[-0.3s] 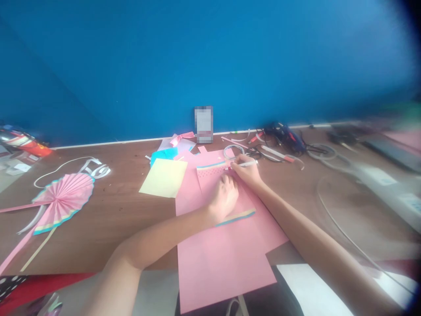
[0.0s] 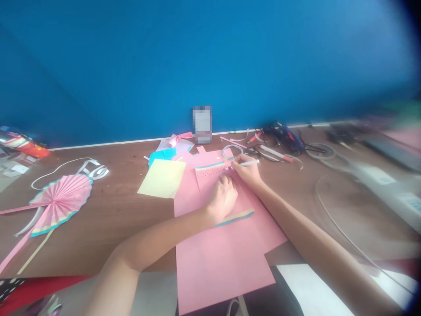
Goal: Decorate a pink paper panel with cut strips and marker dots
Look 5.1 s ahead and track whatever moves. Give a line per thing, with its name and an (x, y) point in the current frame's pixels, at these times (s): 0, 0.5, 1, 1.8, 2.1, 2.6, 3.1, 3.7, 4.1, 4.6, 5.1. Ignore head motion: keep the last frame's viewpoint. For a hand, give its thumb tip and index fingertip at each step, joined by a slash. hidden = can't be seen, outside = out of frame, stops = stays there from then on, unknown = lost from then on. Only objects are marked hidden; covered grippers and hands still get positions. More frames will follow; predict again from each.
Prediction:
pink paper panel with striped edges and dots: (223, 190) (223, 190) (223, 190) (223, 190) (223, 190) (224, 191) (223, 190) (213, 176) (206, 170) (213, 179) (218, 200)
white marker pen: (246, 163) (247, 163) (249, 163) (249, 162) (252, 160) (254, 160) (258, 160) (262, 157) (251, 158) (249, 160) (246, 165)
left hand: (251, 207)/(230, 185) (235, 194)/(230, 183) (244, 203)/(230, 182) (230, 190)/(231, 183) (230, 192)/(231, 184) (215, 158)/(221, 158) (218, 157)/(216, 161) (200, 147)/(199, 150) (188, 144)/(188, 146) (185, 158)/(190, 154) (225, 175)/(221, 178)
right hand: (235, 165)/(238, 167) (237, 164)/(240, 167) (238, 164)/(240, 166) (239, 164)/(241, 166) (241, 162)/(244, 165) (243, 157)/(245, 162) (245, 156)/(248, 158) (255, 145)/(242, 150) (240, 153)/(240, 151) (238, 163)/(238, 156) (236, 172)/(234, 164)

